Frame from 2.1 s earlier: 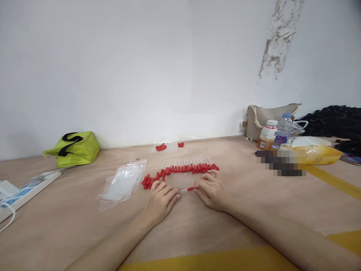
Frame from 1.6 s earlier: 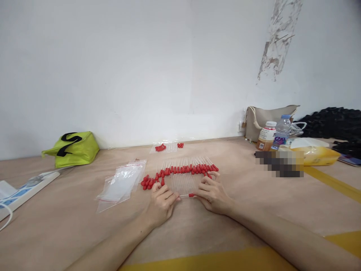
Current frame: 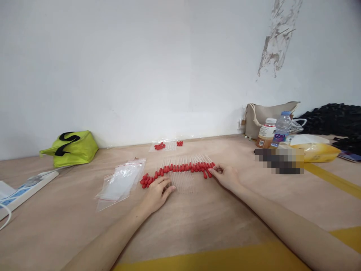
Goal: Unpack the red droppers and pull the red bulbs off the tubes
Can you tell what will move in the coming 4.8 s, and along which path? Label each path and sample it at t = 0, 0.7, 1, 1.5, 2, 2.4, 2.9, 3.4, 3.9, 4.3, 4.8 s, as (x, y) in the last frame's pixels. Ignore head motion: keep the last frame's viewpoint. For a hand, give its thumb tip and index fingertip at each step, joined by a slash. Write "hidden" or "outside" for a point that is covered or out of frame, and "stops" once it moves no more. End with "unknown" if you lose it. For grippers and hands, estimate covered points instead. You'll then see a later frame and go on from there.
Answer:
red dropper bulb: (162, 172) (164, 168) (170, 177) (179, 191) (181, 200) (178, 198) (136, 166) (140, 168) (145, 170) (146, 175) hidden
clear dropper tube: hidden hidden (183, 170) (190, 192) (190, 199) (188, 197) (197, 174) (194, 181) (192, 185) hidden hidden
left hand: (172, 186)/(173, 183) (169, 166)/(163, 171) (168, 178)/(166, 179) (177, 193)/(177, 191) (182, 201)/(179, 201) (172, 193)/(170, 196) (136, 169)/(139, 164) (141, 171)/(136, 167) (146, 171)/(142, 170) (147, 173)/(145, 174) (148, 168)/(146, 170)
right hand: (211, 169)/(213, 173) (215, 167)/(215, 171) (207, 175)/(205, 166) (193, 192)/(190, 190) (196, 198)/(194, 200) (199, 194)/(197, 196) (203, 178)/(200, 178) (196, 179)/(198, 183) (190, 185)/(194, 182) (198, 175)/(199, 177) (200, 175)/(201, 179)

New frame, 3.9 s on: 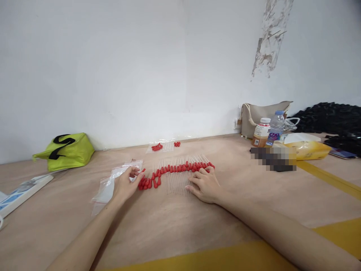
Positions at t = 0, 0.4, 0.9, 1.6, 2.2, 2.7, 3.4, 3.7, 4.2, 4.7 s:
red dropper bulb: hidden hidden hidden (149, 169) (161, 179) (175, 193) (165, 193) (146, 170) (144, 174) (146, 182)
clear dropper tube: hidden hidden hidden (151, 161) (165, 175) (183, 193) (191, 183) (196, 175) (193, 182) (190, 186)
left hand: (143, 173)/(139, 172) (144, 175)/(142, 176) (145, 170)/(143, 172) (150, 164)/(148, 168) (166, 184)/(167, 186) (176, 195)/(178, 193) (166, 194)/(167, 196) (145, 174)/(147, 169) (145, 177)/(143, 175) (154, 180)/(154, 180)
right hand: (187, 186)/(191, 182) (195, 176)/(196, 177) (196, 175)/(198, 179) (197, 176)/(198, 180) (194, 178)/(193, 172) (186, 195)/(185, 193) (197, 184)/(196, 186) (201, 178)/(200, 178) (197, 182)/(198, 184) (191, 185)/(191, 182)

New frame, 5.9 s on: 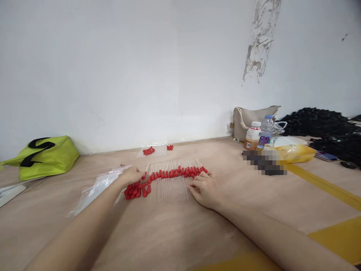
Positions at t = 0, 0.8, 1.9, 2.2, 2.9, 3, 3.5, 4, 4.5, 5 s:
red dropper bulb: (144, 178) (164, 198) (136, 182) (124, 177) (129, 183) (130, 184) hidden hidden hidden hidden
clear dropper tube: (148, 169) (173, 198) (185, 180) (185, 181) (183, 190) (183, 191) hidden hidden hidden hidden
red dropper bulb: hidden (149, 180) (149, 180) (149, 180) (149, 180) (149, 180) (149, 180) (147, 178) (157, 200) (163, 204)
clear dropper tube: hidden hidden hidden hidden hidden hidden hidden (149, 169) (172, 194) (172, 202)
left hand: (144, 173)/(140, 178) (160, 203)/(163, 199) (134, 186)/(138, 177) (124, 179)/(122, 174) (135, 183)/(130, 185) (136, 184)/(130, 185) (141, 178)/(137, 181) (146, 174)/(143, 178) (153, 204)/(152, 210) (162, 206)/(166, 202)
right hand: (191, 186)/(192, 190) (179, 199)/(176, 195) (190, 182)/(186, 183) (188, 183)/(185, 183) (179, 198)/(181, 187) (179, 198)/(181, 187) (182, 189)/(183, 187) (188, 181)/(188, 184) (181, 199)/(177, 183) (178, 201)/(177, 200)

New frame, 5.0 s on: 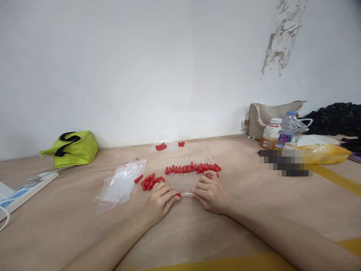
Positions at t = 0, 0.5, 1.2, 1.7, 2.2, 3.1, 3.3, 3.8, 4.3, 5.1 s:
red dropper bulb: (178, 195) (152, 175) (135, 177) (135, 180) hidden hidden hidden hidden hidden hidden
clear dropper tube: (187, 194) (194, 175) (201, 182) (200, 186) hidden hidden hidden hidden hidden hidden
red dropper bulb: (166, 171) (166, 171) (166, 171) (166, 171) (167, 171) (173, 188) (177, 191) (179, 197) (153, 175) (142, 177)
clear dropper tube: hidden hidden hidden hidden hidden (187, 183) (188, 190) (186, 197) (197, 172) (200, 185)
left hand: (177, 198)/(181, 194) (153, 183)/(156, 181) (137, 178)/(133, 178) (142, 176)/(142, 178) (173, 173)/(171, 173) (168, 191)/(169, 189) (171, 193)/(173, 190) (179, 198)/(179, 198) (153, 182)/(157, 178) (144, 175)/(143, 176)
right hand: (193, 194)/(191, 193) (205, 177)/(203, 179) (204, 177)/(206, 181) (199, 185)/(201, 184) (205, 177)/(203, 179) (197, 188)/(193, 174) (193, 192)/(189, 185) (190, 194)/(192, 195) (205, 175)/(205, 178) (198, 187)/(200, 182)

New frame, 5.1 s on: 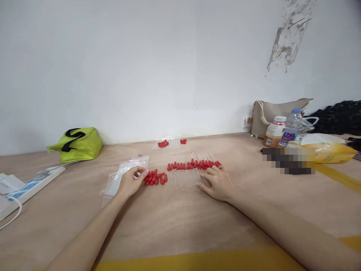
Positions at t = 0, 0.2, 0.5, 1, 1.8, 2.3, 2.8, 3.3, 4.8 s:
red dropper bulb: (169, 167) (169, 167) (169, 167) (162, 156) (177, 189) (180, 194) (156, 170) (150, 166) hidden
clear dropper tube: hidden hidden hidden (167, 150) (186, 189) (188, 192) (193, 171) (196, 177) hidden
left hand: (147, 171)/(146, 172) (142, 167)/(141, 169) (162, 166)/(158, 168) (165, 156)/(162, 160) (179, 190)/(180, 186) (178, 193)/(179, 197) (152, 175)/(156, 170) (150, 169)/(147, 165) unknown
right hand: (199, 183)/(202, 178) (199, 182)/(201, 176) (211, 167)/(211, 172) (213, 166)/(213, 168) (191, 188)/(189, 188) (193, 191)/(193, 194) (201, 173)/(198, 173) (196, 177)/(196, 176) (212, 168)/(212, 173)

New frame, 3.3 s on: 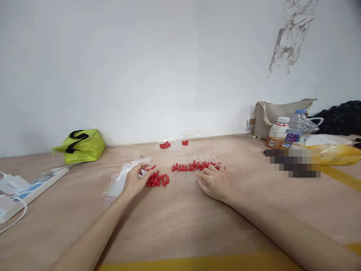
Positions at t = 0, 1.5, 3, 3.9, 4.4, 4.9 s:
red dropper bulb: (173, 169) hidden (140, 160) (142, 168) (142, 172) hidden
clear dropper tube: hidden hidden (203, 167) (199, 184) hidden hidden
right hand: (199, 178)/(198, 177) (214, 170)/(214, 175) (209, 170)/(205, 168) (190, 190)/(195, 180) (207, 166)/(210, 171) (214, 170)/(215, 176)

